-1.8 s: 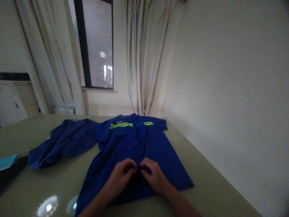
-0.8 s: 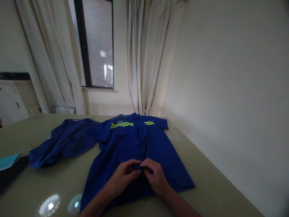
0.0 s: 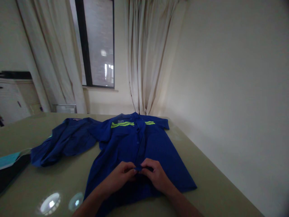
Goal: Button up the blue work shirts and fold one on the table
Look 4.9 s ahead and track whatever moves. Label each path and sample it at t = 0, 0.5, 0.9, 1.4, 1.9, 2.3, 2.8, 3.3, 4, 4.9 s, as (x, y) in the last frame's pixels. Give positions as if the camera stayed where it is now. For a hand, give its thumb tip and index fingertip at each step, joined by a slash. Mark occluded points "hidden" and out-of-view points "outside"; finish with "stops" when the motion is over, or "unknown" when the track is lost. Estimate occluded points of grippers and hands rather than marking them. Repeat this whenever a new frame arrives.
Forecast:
left hand: (139, 170)/(138, 176) (139, 171)/(138, 175) (139, 174)/(138, 174) (139, 171)/(138, 175) (140, 176)/(138, 178) (131, 167)/(138, 165) (142, 189)/(138, 186) (146, 194)/(146, 198) (140, 181)/(143, 184) (134, 163)/(134, 159)
right hand: (139, 169)/(139, 171) (140, 168)/(139, 167) (140, 168)/(139, 164) (140, 171)/(141, 169) (141, 175)/(142, 172) (143, 177)/(146, 172) (137, 165)/(142, 164) (136, 168)/(140, 152) (140, 152)/(140, 146) (135, 166)/(136, 160)

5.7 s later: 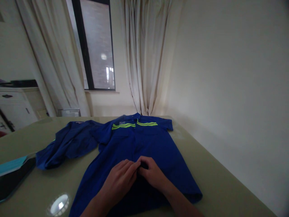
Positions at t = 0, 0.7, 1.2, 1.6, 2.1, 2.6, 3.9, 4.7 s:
left hand: (135, 171)/(143, 166) (137, 169)/(135, 169) (131, 165)/(131, 166) (132, 168)/(134, 156) (137, 167)/(141, 166) (144, 161)/(143, 158) (138, 164)/(140, 166) (138, 163)/(141, 166)
right hand: (137, 169)/(136, 170) (139, 171)/(138, 170) (137, 173)/(137, 161) (144, 164)/(142, 148) (140, 161)/(140, 154) (142, 160)/(144, 153) (144, 161)/(143, 162) (144, 162)/(142, 164)

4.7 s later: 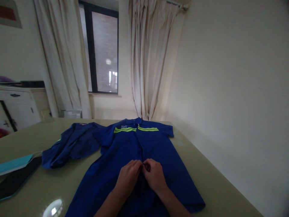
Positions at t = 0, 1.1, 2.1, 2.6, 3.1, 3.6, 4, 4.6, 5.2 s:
blue work shirt with neon yellow stripes: (139, 154) (139, 155) (139, 155) (139, 155) (139, 156) (139, 157) (138, 157) (139, 164) (141, 172)
left hand: (138, 166)/(141, 170) (139, 164)/(138, 163) (139, 163)/(136, 163) (140, 163)/(138, 160) (138, 166)/(141, 166) (138, 166)/(141, 165) (138, 167)/(141, 167) (122, 187)/(125, 170) (120, 189)/(118, 193)
right hand: (144, 166)/(142, 168) (141, 167)/(140, 166) (142, 168)/(140, 167) (142, 166)/(140, 166) (142, 169)/(141, 170) (142, 166)/(141, 168) (142, 164)/(141, 166) (161, 199)/(161, 176) outside

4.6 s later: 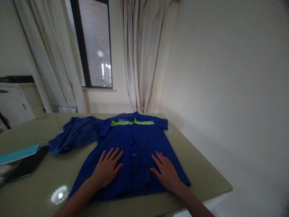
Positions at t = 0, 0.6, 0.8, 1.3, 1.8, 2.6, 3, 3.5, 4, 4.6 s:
left hand: (121, 164)/(123, 153) (119, 165)/(118, 169) (130, 152)/(132, 153) (132, 148)/(135, 144) (134, 147)/(136, 146) (134, 145)/(136, 145) (134, 145)/(136, 145) (136, 144)/(136, 141) (135, 145)/(138, 143) (136, 145)/(138, 145)
right hand: (151, 170)/(152, 155) (161, 191)/(158, 195) (140, 155)/(139, 154) (143, 143)/(140, 144) (139, 146)/(139, 145) (139, 143)/(137, 144) (137, 146)/(137, 145) (138, 146)/(137, 145) (138, 145)/(138, 144) (138, 143)/(138, 145)

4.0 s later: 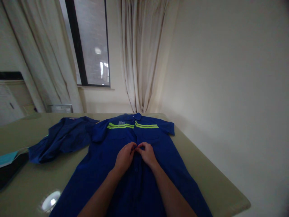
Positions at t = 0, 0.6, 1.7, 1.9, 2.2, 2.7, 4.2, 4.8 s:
blue work shirt with neon yellow stripes: (135, 154) (135, 154) (136, 161) stops
left hand: (133, 150)/(137, 147) (135, 150)/(137, 149) (132, 150)/(133, 149) (133, 144)/(133, 144) (132, 144)/(134, 144) (133, 143)/(135, 144) (133, 144)/(136, 141) (133, 143)/(135, 141)
right hand: (137, 149)/(137, 148) (137, 147)/(137, 149) (138, 143)/(137, 142) (139, 143)/(137, 142) (137, 144)/(135, 142) (136, 144)/(135, 142) stops

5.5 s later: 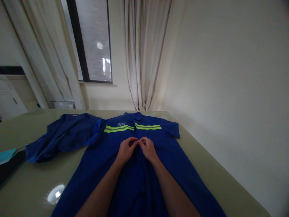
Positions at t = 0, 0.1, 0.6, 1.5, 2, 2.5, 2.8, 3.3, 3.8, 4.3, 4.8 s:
blue work shirt with neon yellow stripes: (138, 160) (138, 160) (137, 161) (139, 173) (138, 173) (140, 175) (141, 177) (138, 174) (138, 169) (138, 169) (138, 166)
left hand: (138, 141)/(139, 141) (138, 141)/(138, 141) (135, 143)/(137, 142) (132, 156)/(135, 146) (134, 146)/(134, 146) (136, 146)/(137, 147) (135, 145)/(136, 145) (132, 144)/(134, 143) (135, 144)/(137, 145) stops
right hand: (139, 140)/(138, 143) (139, 141)/(138, 143) (138, 145)/(137, 144) (140, 148)/(139, 148) (140, 144)/(139, 145) (142, 143)/(139, 142) (143, 142)/(141, 140) (138, 144)/(138, 143) (140, 144)/(139, 143) (141, 146)/(138, 144) (141, 146)/(138, 144)

